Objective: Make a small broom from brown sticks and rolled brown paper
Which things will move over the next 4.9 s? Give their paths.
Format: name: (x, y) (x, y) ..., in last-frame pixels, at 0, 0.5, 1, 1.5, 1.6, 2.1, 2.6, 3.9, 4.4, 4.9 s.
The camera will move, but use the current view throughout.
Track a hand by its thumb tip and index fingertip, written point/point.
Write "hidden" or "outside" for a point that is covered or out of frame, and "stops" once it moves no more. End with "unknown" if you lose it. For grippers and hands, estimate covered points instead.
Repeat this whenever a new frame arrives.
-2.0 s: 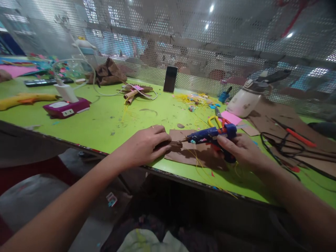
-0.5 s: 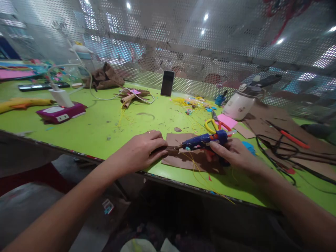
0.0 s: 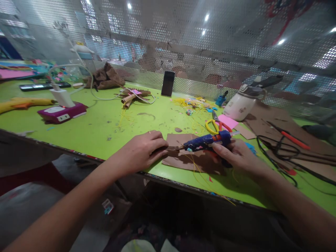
right hand: (212, 146)/(218, 163) (212, 145)/(217, 162) (212, 145)/(217, 163) (214, 142)/(213, 160) (214, 142)/(214, 161) (213, 145)/(223, 162) (211, 144)/(215, 163) (213, 142)/(210, 160) (214, 138)/(208, 155) (213, 143)/(208, 160)

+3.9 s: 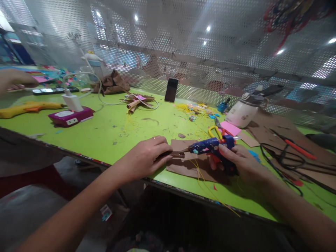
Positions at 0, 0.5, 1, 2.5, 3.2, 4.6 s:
blue hot glue gun: (214, 146) (216, 145) (215, 146) (212, 151) (212, 149) (228, 125)
bundle of brown sticks: (177, 155) (177, 152) (177, 153) (176, 159) (175, 158) (175, 147)
left hand: (171, 157)/(173, 155) (170, 155)/(173, 153) (171, 155)/(172, 154) (172, 158)/(172, 160) (171, 156)/(171, 160) (174, 147)/(173, 149)
right hand: (217, 149)/(214, 167) (219, 145)/(213, 162) (217, 150)/(212, 167) (217, 154)/(220, 174) (216, 152)/(216, 168) (219, 132)/(227, 132)

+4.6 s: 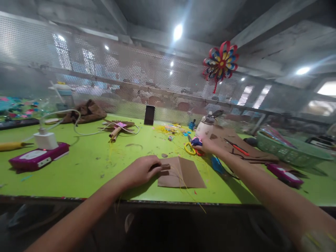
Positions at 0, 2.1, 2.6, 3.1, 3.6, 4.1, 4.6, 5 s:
bundle of brown sticks: (164, 167) (168, 173) (167, 175) (166, 177) stops
left hand: (164, 168)/(163, 170) (166, 172)/(165, 170) (166, 176)/(166, 175) (165, 178)/(166, 176) (164, 179)/(162, 179) stops

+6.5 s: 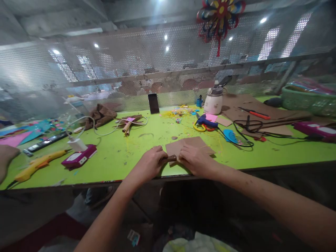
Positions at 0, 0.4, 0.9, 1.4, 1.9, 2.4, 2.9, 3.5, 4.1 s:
brown paper sheet: (186, 144) (182, 152) (182, 152) (182, 152) (184, 146) (179, 145) (180, 146) (181, 145) (185, 148)
left hand: (169, 158)/(168, 162) (168, 160)/(168, 163) (166, 161)/(168, 163) (167, 161)/(167, 163) (167, 161)/(168, 164) (165, 162)/(167, 164) (170, 159)/(165, 164) (167, 164)/(177, 160) (167, 164)/(175, 161)
right hand: (180, 160)/(182, 162) (185, 150)/(185, 151) (186, 151)/(183, 149) (186, 153)/(184, 150) (182, 161)/(181, 164) (178, 154)/(182, 158) (179, 156)/(182, 160) (177, 157)/(182, 161) (195, 154)/(196, 159)

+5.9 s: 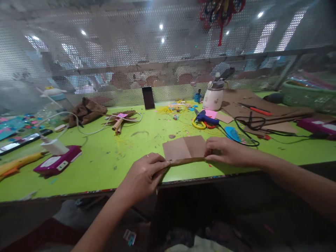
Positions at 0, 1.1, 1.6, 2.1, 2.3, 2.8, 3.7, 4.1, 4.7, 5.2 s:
yellow string: (192, 158) (199, 156) (193, 154) (188, 153) (188, 155) (190, 157) (201, 154) (206, 150) hidden hidden
right hand: (206, 159)/(207, 159) (210, 158)/(205, 156) (199, 158)/(197, 161) (197, 152)/(199, 155) (196, 152)/(196, 155) (200, 155)/(206, 160) (216, 151)/(223, 153) (229, 139)/(227, 141) (184, 167)/(179, 161) (178, 160)/(177, 161)

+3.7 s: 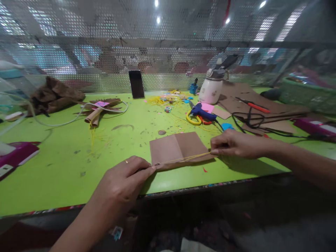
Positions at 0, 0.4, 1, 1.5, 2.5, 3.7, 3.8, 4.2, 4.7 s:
brown paper sheet: (178, 150) (179, 151) (171, 153) (171, 151) (159, 151) (171, 148) (165, 153) (169, 151) (170, 151)
yellow string: (194, 157) (200, 152) hidden hidden hidden hidden hidden hidden hidden
left hand: (147, 176)/(156, 172) (146, 174)/(156, 171) (148, 176)/(157, 175) (150, 172)/(155, 174) (150, 166)/(152, 169) (154, 166)/(152, 167) (154, 166)/(152, 167) (152, 164)/(153, 164) (151, 161)/(155, 161)
right hand: (213, 154)/(221, 157) (229, 141)/(225, 141) (174, 175)/(168, 167) (167, 165)/(166, 166) (159, 161)/(162, 165) (162, 165)/(151, 152) (167, 164)/(155, 150) (176, 155)/(165, 146) (177, 148)/(169, 145)

